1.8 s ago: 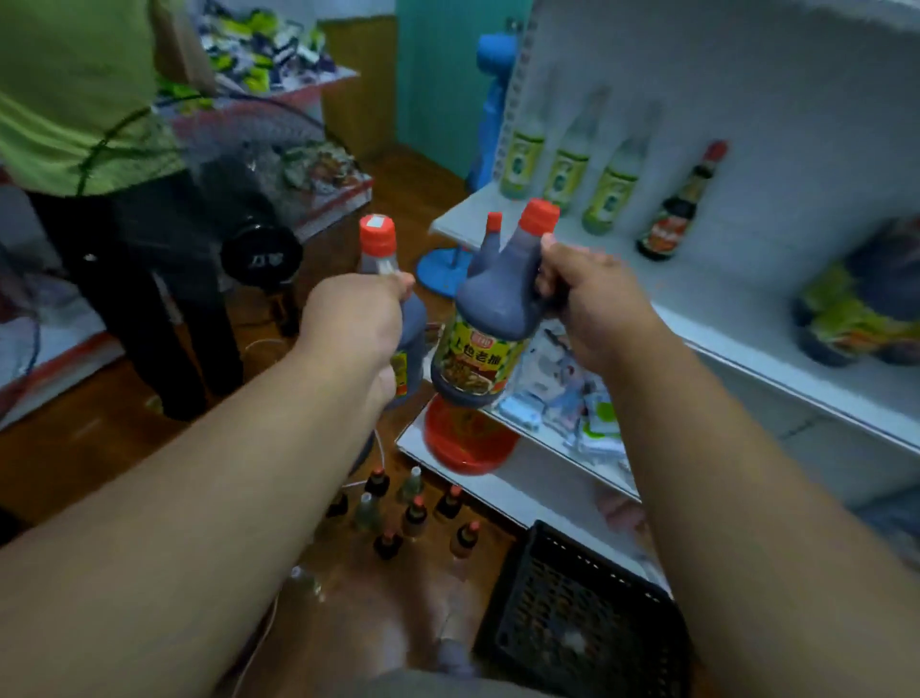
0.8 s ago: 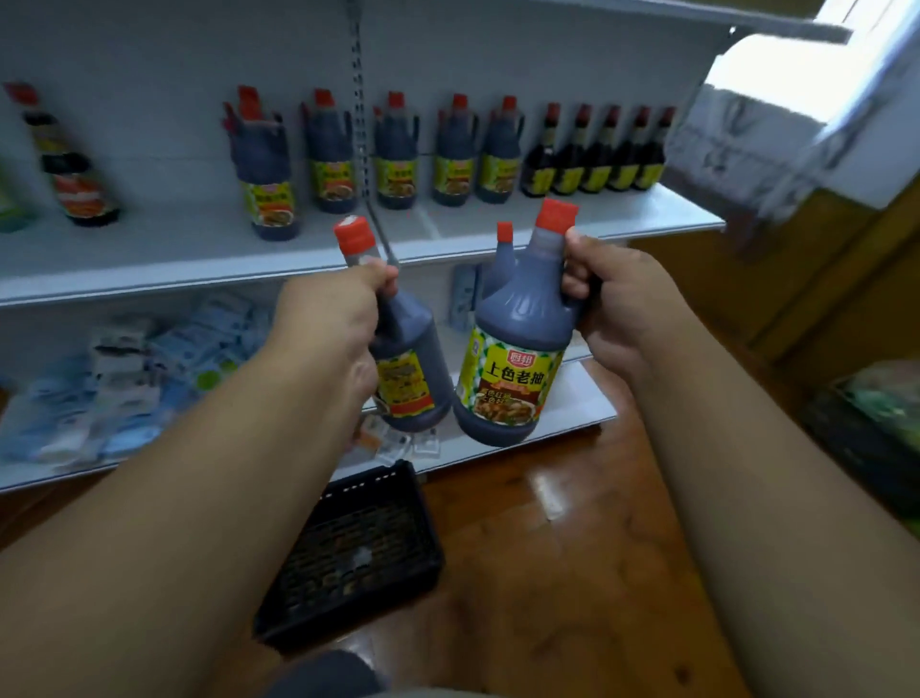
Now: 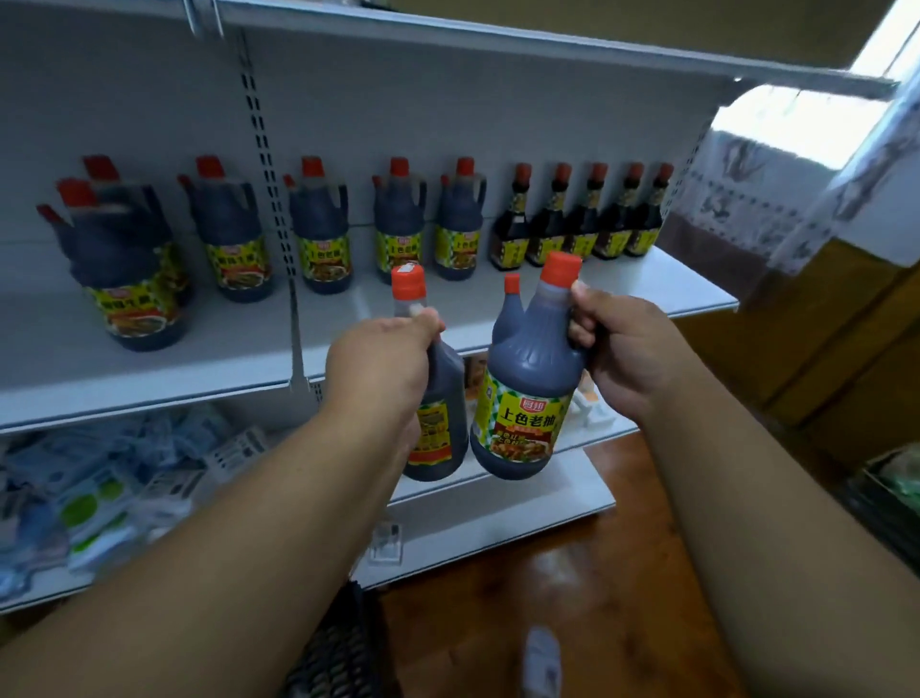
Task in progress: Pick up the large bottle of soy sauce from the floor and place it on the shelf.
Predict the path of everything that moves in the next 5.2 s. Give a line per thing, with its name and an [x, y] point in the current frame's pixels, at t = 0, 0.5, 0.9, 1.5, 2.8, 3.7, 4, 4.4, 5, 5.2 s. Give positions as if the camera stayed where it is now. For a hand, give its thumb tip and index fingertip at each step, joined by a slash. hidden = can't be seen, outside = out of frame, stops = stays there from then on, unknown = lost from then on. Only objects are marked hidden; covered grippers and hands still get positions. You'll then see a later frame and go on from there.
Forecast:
large soy sauce jug: [434, 391] [410, 306] [379, 284] [361, 265] [331, 266] stops
large soy sauce jug: [529, 377] [490, 269] [445, 252] [425, 252] [415, 247] stops
left hand: [436, 304]/[441, 321] [408, 228]/[408, 240] [368, 217]/[379, 228] [370, 215]/[372, 233] [374, 267]/[313, 256] [355, 291]/[312, 259] [354, 292]/[310, 261] [356, 286]/[309, 260] [343, 301]/[311, 287] [342, 301]/[309, 287]
right hand: [571, 287]/[592, 321] [500, 212]/[520, 219] [457, 212]/[479, 212] [444, 204]/[444, 225] [392, 269]/[427, 255] [349, 291]/[355, 268] [351, 289]/[358, 265] [348, 288]/[358, 265] [345, 292]/[353, 279] [344, 291]/[350, 278]

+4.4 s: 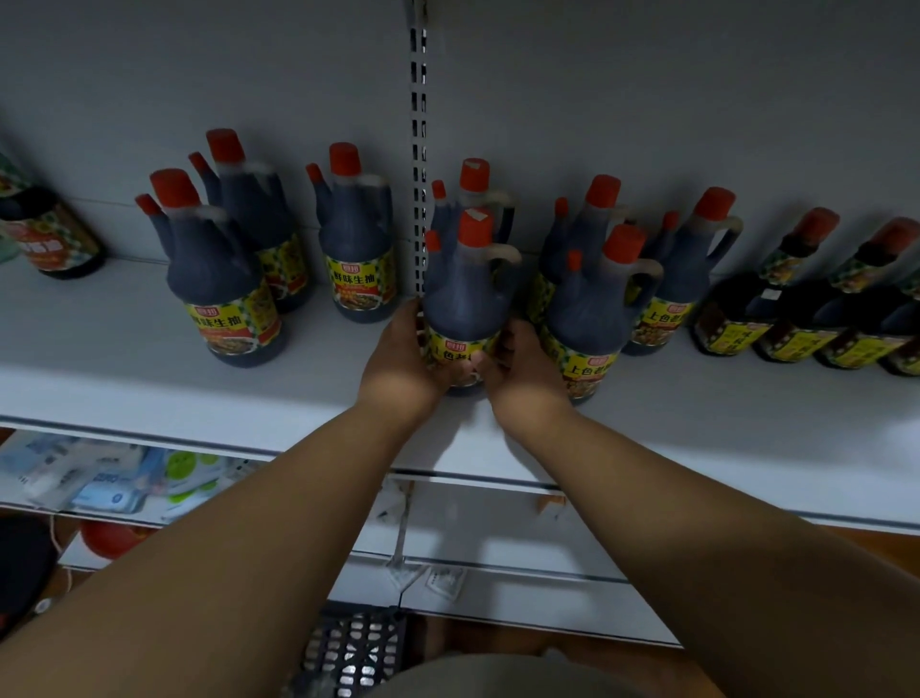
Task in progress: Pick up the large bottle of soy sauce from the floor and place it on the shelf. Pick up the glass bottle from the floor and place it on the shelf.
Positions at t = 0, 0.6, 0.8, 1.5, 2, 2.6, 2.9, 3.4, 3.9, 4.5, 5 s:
left hand: [483, 366]/[435, 305] [462, 375]/[427, 340] [461, 374]/[425, 339] [540, 411]/[547, 374] [574, 379]/[557, 338] [574, 388]/[559, 342] [563, 427]/[543, 371] outside/[442, 651] outside outside outside
right hand: [474, 354]/[498, 318] [468, 365]/[486, 339] [466, 365]/[481, 338] [580, 385]/[594, 395] [585, 370]/[602, 339] [588, 370]/[600, 344] [604, 395]/[618, 383] [490, 656]/[492, 589] outside outside outside

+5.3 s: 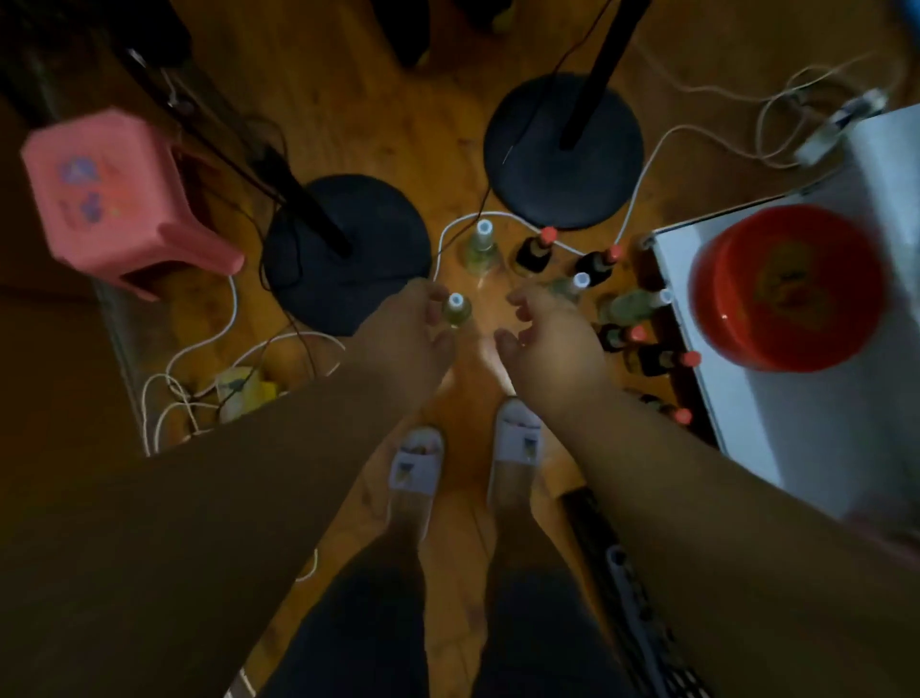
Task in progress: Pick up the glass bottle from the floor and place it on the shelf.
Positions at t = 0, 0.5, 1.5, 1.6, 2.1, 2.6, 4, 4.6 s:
clear glass bottle with yellow label: [456, 309] [456, 309] [449, 259] [449, 249] [556, 76] hidden hidden hidden
clear glass bottle with yellow label: [482, 248] [482, 248] [487, 246] [493, 242] [797, 61] hidden hidden hidden
left hand: [442, 330]/[442, 291] [463, 314]/[455, 283] [466, 255]/[461, 248] [469, 245]/[463, 236] outside unknown
right hand: [499, 328]/[507, 294] [482, 308]/[478, 300] [478, 227]/[484, 234] [491, 215]/[498, 223] unknown

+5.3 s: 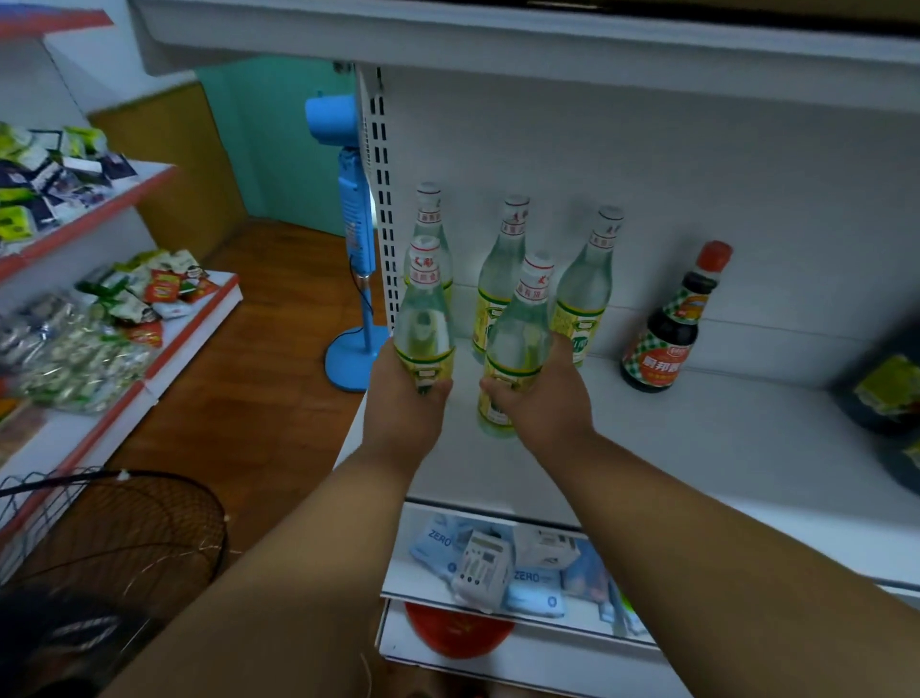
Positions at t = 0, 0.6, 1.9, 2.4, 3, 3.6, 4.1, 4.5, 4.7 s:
clear glass bottle with yellow label: [424, 328] [425, 314] [425, 305] [424, 304] [423, 307] [418, 299] stops
clear glass bottle with yellow label: [516, 350] [509, 329] [508, 320] [509, 319] [505, 317] [494, 303] stops
left hand: [447, 379]/[421, 337] [445, 377]/[402, 342] [439, 377]/[401, 340] [440, 376]/[404, 344] [440, 383]/[384, 352] [451, 575]/[409, 516] outside outside outside
right hand: [480, 379]/[532, 336] [465, 371]/[518, 354] [467, 367]/[507, 354] [471, 369]/[509, 357] [466, 387]/[518, 369] [482, 530]/[516, 473] outside/[460, 660] outside outside

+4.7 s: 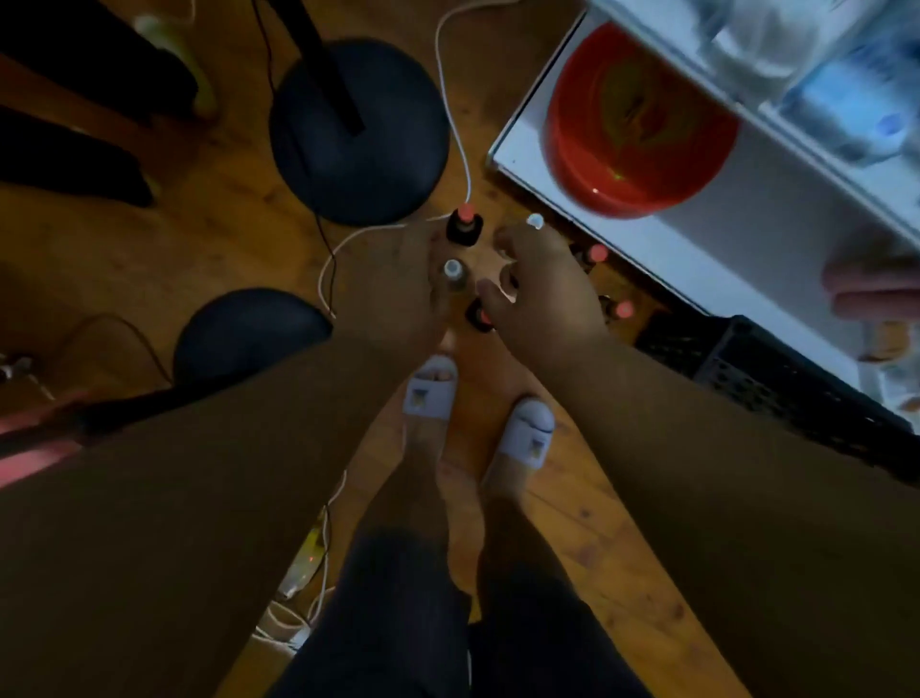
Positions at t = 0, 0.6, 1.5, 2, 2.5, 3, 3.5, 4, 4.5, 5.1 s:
clear glass bottle with yellow label: [454, 273] [454, 273] [480, 254] hidden hidden hidden hidden hidden hidden hidden
clear glass bottle with yellow label: [532, 224] [532, 224] [523, 232] [760, 190] hidden hidden hidden hidden hidden hidden
left hand: [442, 276]/[437, 242] [459, 289]/[451, 249] [480, 255]/[479, 248] [576, 160]/[569, 158] unknown
right hand: [484, 281]/[494, 246] [474, 277]/[470, 253] [541, 232]/[541, 216] [818, 154]/[831, 114] unknown

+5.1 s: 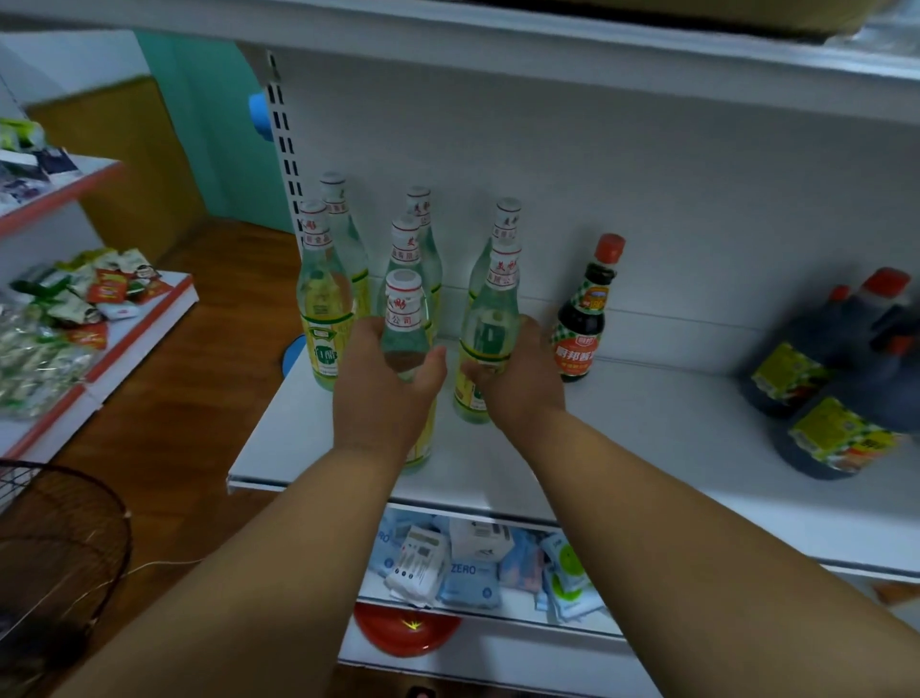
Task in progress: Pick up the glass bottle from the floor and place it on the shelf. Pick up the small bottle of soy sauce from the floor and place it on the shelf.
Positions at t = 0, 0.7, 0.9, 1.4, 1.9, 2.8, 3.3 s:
clear glass bottle with yellow label: [407, 367] [405, 365] [404, 366] [396, 370] [296, 361] [279, 358] [277, 369]
left hand: [439, 349]/[404, 327] [436, 348]/[403, 325] [436, 349]/[404, 323] [390, 398]/[367, 369] [308, 420]/[294, 379] [295, 413]/[270, 366] [266, 536]/[261, 471]
right hand: [463, 364]/[505, 324] [468, 360]/[508, 321] [467, 359]/[507, 321] [418, 407]/[431, 382] [316, 403]/[328, 387] [302, 395]/[321, 380] [291, 497]/[334, 452]

